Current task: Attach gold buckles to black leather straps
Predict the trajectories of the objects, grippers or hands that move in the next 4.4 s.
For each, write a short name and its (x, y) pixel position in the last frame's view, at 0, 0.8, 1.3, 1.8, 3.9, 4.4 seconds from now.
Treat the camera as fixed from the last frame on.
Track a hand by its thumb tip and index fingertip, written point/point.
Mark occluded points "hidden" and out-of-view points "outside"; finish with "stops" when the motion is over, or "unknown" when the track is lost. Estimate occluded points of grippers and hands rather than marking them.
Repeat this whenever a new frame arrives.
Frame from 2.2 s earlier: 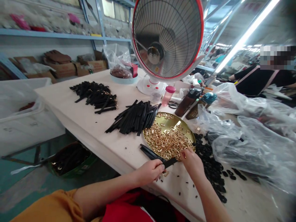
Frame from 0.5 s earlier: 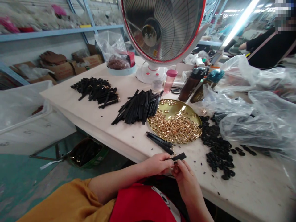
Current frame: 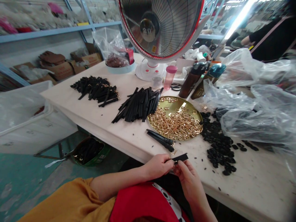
left hand: (172, 163)/(170, 169) (177, 168)/(173, 174) (180, 165)/(181, 168) (183, 160)/(180, 165) unknown
right hand: (178, 161)/(178, 164) (177, 164)/(177, 167) (203, 163)/(199, 162) (216, 156)/(214, 155) unknown

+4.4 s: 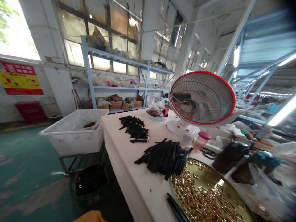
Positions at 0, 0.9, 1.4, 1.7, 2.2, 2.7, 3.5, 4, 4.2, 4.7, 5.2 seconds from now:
black leather strap: hidden hidden hidden hidden hidden hidden hidden hidden (162, 162) (198, 191) outside

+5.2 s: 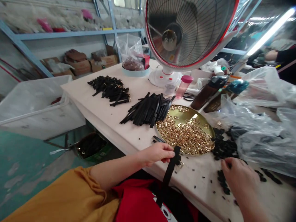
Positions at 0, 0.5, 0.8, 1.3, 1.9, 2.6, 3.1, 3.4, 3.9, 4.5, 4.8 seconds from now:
black leather strap: (169, 173) (175, 190) (176, 195) (176, 195) (185, 176) (184, 179) (185, 181) (186, 183) (186, 179) (188, 164) (187, 158)
small black keeper loop: (228, 165) (194, 174) (196, 176) (196, 176) (198, 177) (192, 183) (191, 183) (189, 184) (183, 178) (181, 164) hidden
left hand: (178, 155)/(174, 154) (182, 183)/(183, 183) (184, 187)/(185, 188) (184, 189)/(186, 190) (182, 180)/(186, 185) (180, 179)/(176, 182) (180, 182)/(177, 185) (183, 182)/(177, 184) (181, 180)/(187, 165) (184, 165)/(187, 157) (184, 160)/(182, 164)
right hand: (222, 161)/(223, 162) (197, 174)/(194, 169) (199, 177)/(198, 172) (198, 177)/(197, 172) (201, 178)/(200, 174) (193, 183)/(192, 178) (192, 183)/(189, 178) (190, 185)/(190, 180) (184, 179)/(182, 176) (191, 165)/(187, 167) (207, 144)/(207, 144)

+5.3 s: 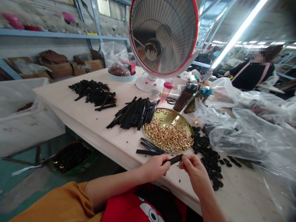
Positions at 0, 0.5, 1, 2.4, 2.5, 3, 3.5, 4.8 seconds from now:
black leather strap: (173, 161) (173, 170) (175, 172) (175, 173) (175, 173) (177, 175) (177, 178) (175, 175)
gold buckle: (183, 157) (184, 168) (172, 172) (172, 173) (172, 172) (174, 175) (175, 178) (172, 176)
left hand: (170, 164)/(170, 168) (171, 173)/(170, 177) (170, 175)/(172, 178) (172, 176)/(171, 178) (171, 175)/(170, 178) (173, 177)/(172, 180) (175, 180)/(170, 183) (170, 186)/(170, 187)
right hand: (183, 157)/(184, 160) (183, 169)/(179, 165) (176, 170)/(173, 165) (175, 174)/(172, 172) (176, 175)/(173, 171) (176, 175)/(173, 172) (179, 178)/(177, 177) (175, 176)/(174, 174)

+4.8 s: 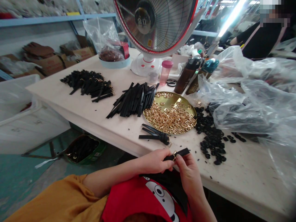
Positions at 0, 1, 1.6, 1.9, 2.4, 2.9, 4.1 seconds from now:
black leather strap: (177, 155) (177, 155) (176, 154) (177, 154) (177, 155) (177, 154) (178, 147)
left hand: (173, 164)/(173, 166) (172, 163)/(170, 165) (174, 159)/(171, 161) (173, 158)/(170, 162) (173, 158)/(170, 162) (172, 158)/(179, 157) (176, 148)/(176, 152)
right hand: (177, 155)/(177, 154) (174, 156)/(176, 155) (177, 155)/(173, 156) (177, 156)/(173, 154) (174, 156)/(174, 155) (176, 156)/(173, 156) (190, 147)/(192, 145)

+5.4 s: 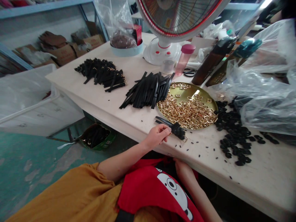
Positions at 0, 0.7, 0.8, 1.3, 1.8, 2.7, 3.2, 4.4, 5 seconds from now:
black leather strap: hidden hidden hidden (183, 144) (198, 154) (185, 157) (185, 164) (190, 171) (181, 173)
small black keeper loop: hidden hidden hidden (233, 147) (224, 154) (192, 157) (195, 166) (194, 173) (185, 175)
left hand: (171, 129)/(169, 133) (168, 135)/(166, 139) (170, 136)/(167, 140) (183, 145)/(178, 148) (197, 155)/(193, 158) (183, 159)/(181, 163) (184, 166)/(182, 168) (192, 176)/(185, 175) (181, 177)/(180, 178)
right hand: (177, 163)/(170, 161) (193, 159)/(190, 159) (217, 156)/(213, 155) (231, 144)/(231, 145) (231, 153)/(227, 150) (193, 161)/(195, 155) (197, 168)/(197, 168) (197, 174)/(194, 174) (189, 174)/(186, 171)

